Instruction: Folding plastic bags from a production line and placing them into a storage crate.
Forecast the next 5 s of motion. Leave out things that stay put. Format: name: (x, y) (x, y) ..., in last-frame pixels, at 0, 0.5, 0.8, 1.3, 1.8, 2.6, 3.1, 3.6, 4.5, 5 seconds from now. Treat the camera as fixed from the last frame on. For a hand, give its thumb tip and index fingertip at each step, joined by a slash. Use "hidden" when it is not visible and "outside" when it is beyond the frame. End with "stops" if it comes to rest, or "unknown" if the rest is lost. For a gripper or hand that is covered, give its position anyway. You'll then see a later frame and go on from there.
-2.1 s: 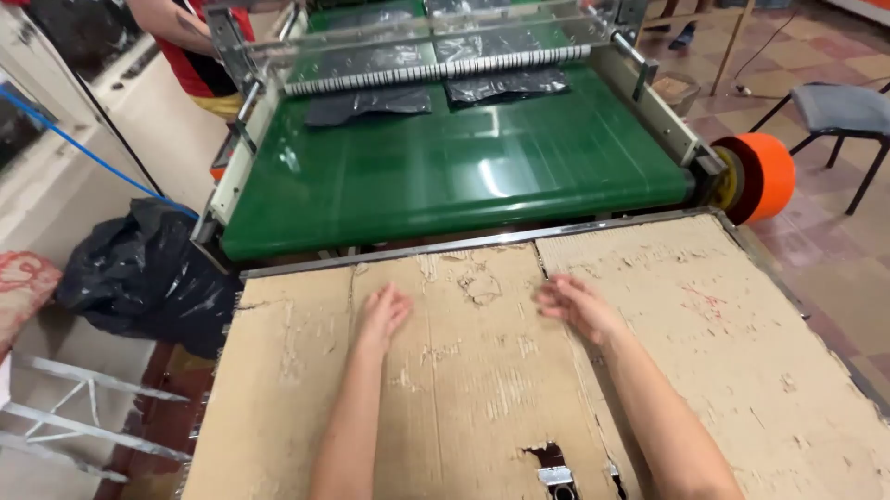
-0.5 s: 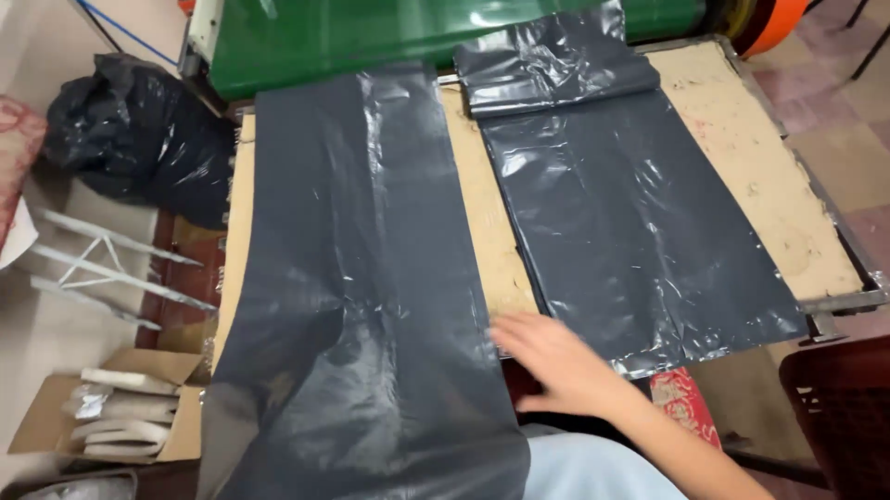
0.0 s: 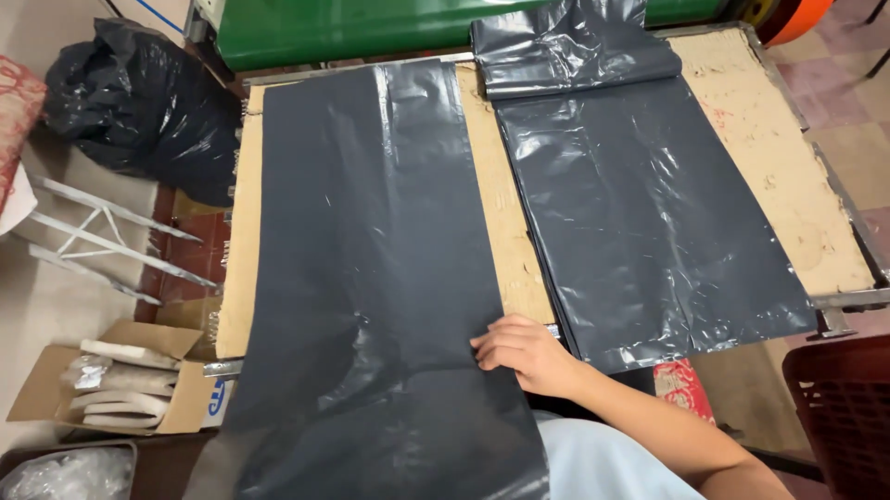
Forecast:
bundle of black plastic bags: (375, 285) (366, 295) (338, 181) (388, 189) (391, 209) (398, 225) (390, 264) (402, 258) (415, 277) (429, 249)
right hand: (487, 374)/(482, 373) (508, 365)/(485, 360) (470, 232)/(472, 229) (494, 251)/(503, 261) (502, 277)/(506, 280) (438, 117)/(441, 101) (488, 265)/(476, 269) (362, 253)/(373, 202) (435, 345)/(419, 334) (481, 265)/(472, 270)

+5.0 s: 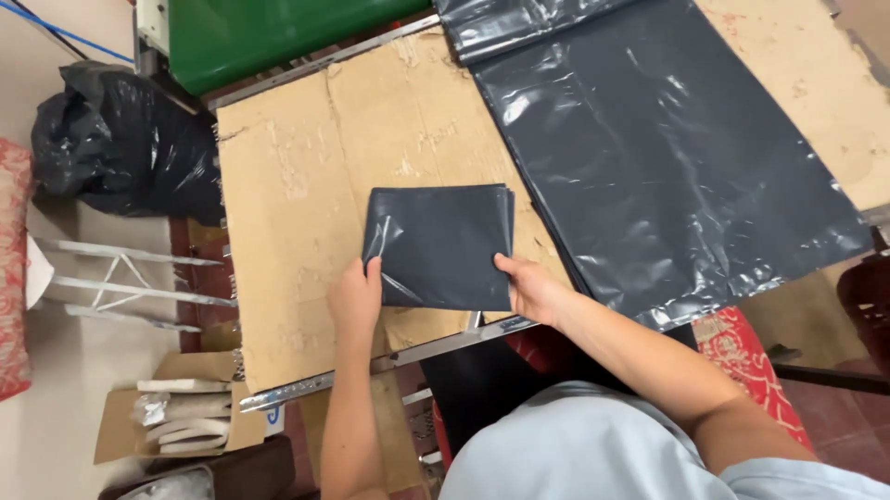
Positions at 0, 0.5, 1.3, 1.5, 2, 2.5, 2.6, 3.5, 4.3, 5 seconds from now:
bundle of black plastic bags: (439, 247) (361, 283) stops
bundle of black plastic bags: (647, 139) (626, 146) (656, 247) (641, 203) (570, 136) (589, 133) (588, 132) (586, 152) (611, 199) (620, 202)
left hand: (376, 260)/(366, 283) (509, 328)/(489, 264) (757, 487)/(789, 492) (635, 272)/(622, 250) (512, 181)/(487, 187) (512, 248)/(493, 229) (507, 249)/(492, 230) (631, 184)/(609, 144) (437, 139)/(486, 146) (614, 182)/(603, 139)
right hand: (496, 254)/(488, 260) (614, 352)/(606, 337) outside/(881, 372) outside (685, 56)/(690, 59) (767, 185)/(775, 165) (768, 188)/(778, 168) (650, 37)/(698, 4) (737, 197)/(735, 190) (591, 171)/(594, 132)

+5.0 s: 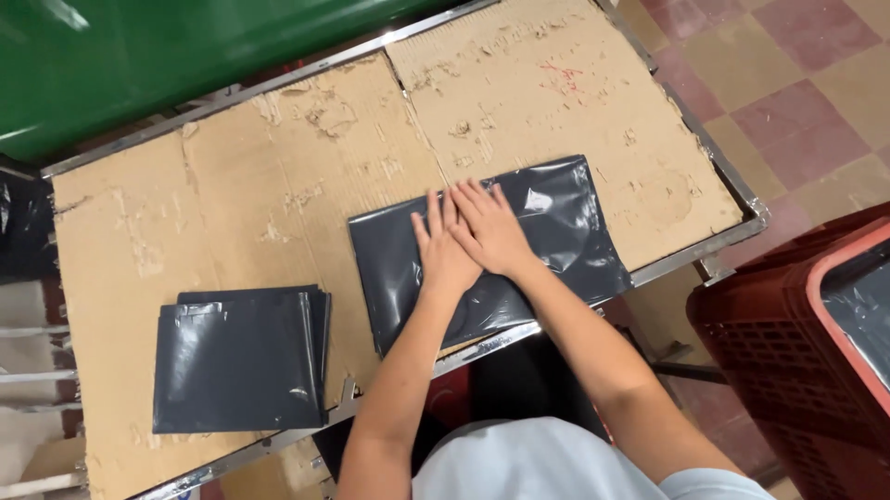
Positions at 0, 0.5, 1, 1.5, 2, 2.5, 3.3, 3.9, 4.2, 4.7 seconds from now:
bundle of black plastic bags: (487, 254) (482, 247) (534, 252) (554, 244) (561, 238) (337, 288) (193, 387) (249, 347) (242, 341) (465, 356)
left hand: (479, 235)/(464, 194) (420, 348)/(405, 329) (462, 201)/(486, 250) (492, 219)/(462, 212) (504, 208)/(490, 198) (237, 328)/(217, 324) (168, 359)/(126, 360) (211, 322)/(159, 317) (211, 309)/(188, 307) (345, 298)/(340, 268)
right hand: (456, 226)/(455, 188) (487, 292)/(486, 245) (570, 316)/(561, 324) (615, 286)/(605, 293) (613, 274)/(626, 273) (433, 267)/(435, 231) (255, 395)/(234, 348) (289, 408)/(242, 394) (260, 382)/(235, 314) (527, 328)/(532, 279)

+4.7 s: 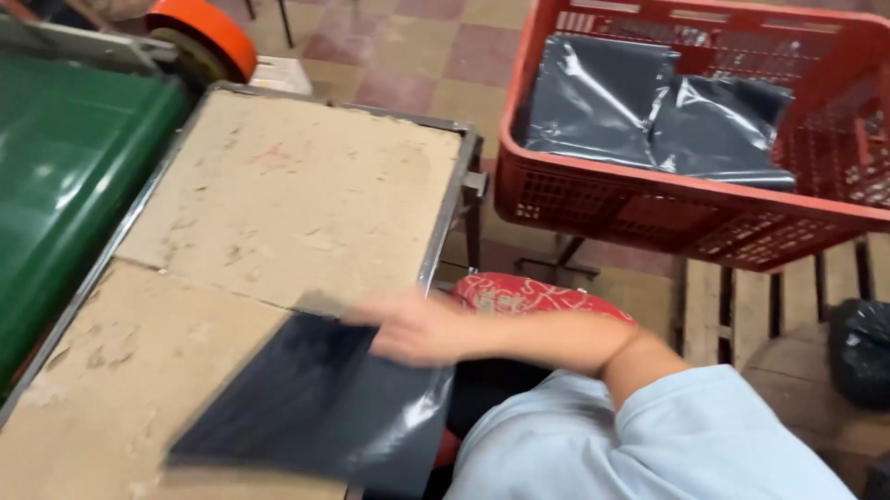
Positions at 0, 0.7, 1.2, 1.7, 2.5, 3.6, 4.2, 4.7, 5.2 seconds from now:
bundle of black plastic bags: (334, 403) (602, 85) (592, 80) (565, 78) (565, 78) hidden hidden hidden hidden
bundle of black plastic bags: outside outside outside outside outside (52, 211) (298, 246) stops
left hand: (266, 465)/(237, 448) (538, 241)/(535, 198) (589, 201)/(568, 158) (606, 176)/(556, 163) (230, 322)/(224, 314) outside unknown
right hand: (382, 338)/(351, 305) (637, 96)/(642, 89) (554, 81)/(550, 46) (554, 94)/(544, 60) (397, 87)/(403, 88) (172, 222)/(186, 230) (473, 325)/(490, 334) (289, 458)/(272, 444) (214, 436)/(213, 403)

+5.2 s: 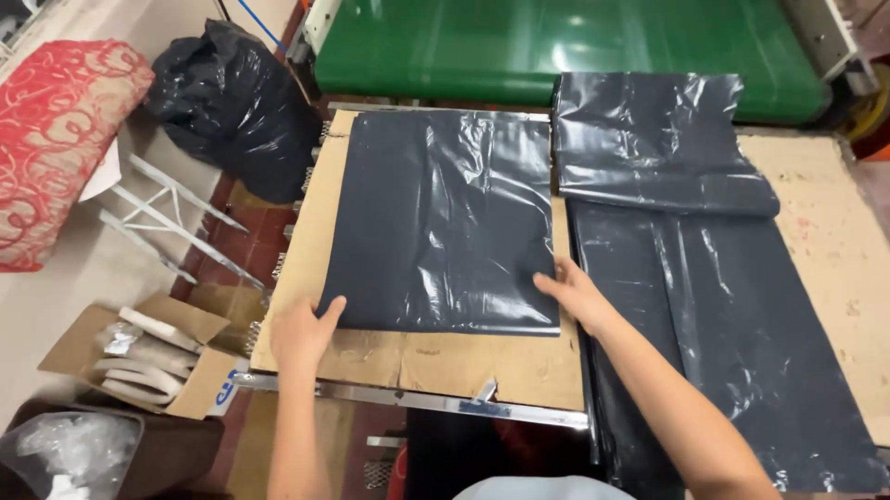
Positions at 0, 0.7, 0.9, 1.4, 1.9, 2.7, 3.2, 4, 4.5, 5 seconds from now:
bundle of black plastic bags: (448, 222) (438, 238) (437, 237) (438, 253) (446, 253) (440, 300) (452, 341) (406, 306) stops
bundle of black plastic bags: (702, 278) (702, 278) (702, 278) (702, 278) (702, 278) (702, 278) (702, 278) (666, 296) (691, 320) (699, 311)
left hand: (346, 298)/(318, 309) (332, 323)/(323, 331) (333, 320)/(324, 332) (410, 285)/(392, 262) (395, 213)/(414, 211) (365, 372)/(362, 339) (424, 346)/(424, 352) (530, 422)/(561, 358) (655, 455)/(713, 474) (674, 306)/(663, 285)
right hand: (532, 280)/(545, 263) (534, 318)/(539, 315) (530, 316)/(536, 314) (523, 240)/(537, 226) (491, 165)/(500, 153) (481, 382)/(471, 331) (448, 421)/(436, 409) (588, 476)/(582, 457) outside/(709, 492) outside

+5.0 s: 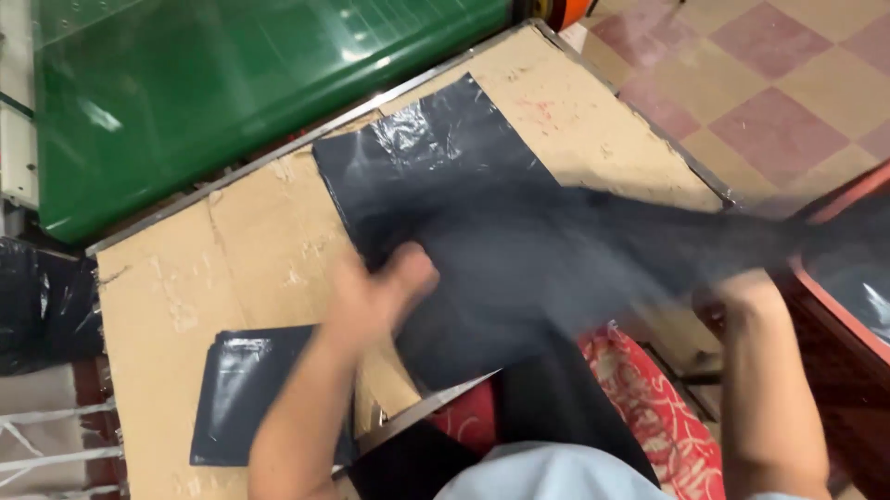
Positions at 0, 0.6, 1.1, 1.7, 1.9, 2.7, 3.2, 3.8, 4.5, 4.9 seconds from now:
bundle of black plastic bags: (487, 236) (453, 218) (452, 224) (470, 241) (477, 249) (481, 243) (504, 249) (547, 242) (441, 294) (282, 396)
left hand: (419, 269)/(411, 253) (365, 230)/(344, 224) (487, 224)/(468, 194) (327, 214)/(381, 205) (344, 228)/(375, 230) (457, 269)/(416, 240) (509, 333)/(494, 339) (483, 228)/(469, 239) (376, 325)/(346, 325) (195, 406)/(188, 415)
right hand: (667, 262)/(665, 258) (512, 159)/(531, 144) (479, 126)/(502, 106) (542, 186)/(538, 180) (567, 226)/(563, 225) (485, 207)/(490, 170) (510, 345)/(500, 318) (598, 267)/(589, 273) (488, 280)/(484, 249) (331, 360)/(333, 343)

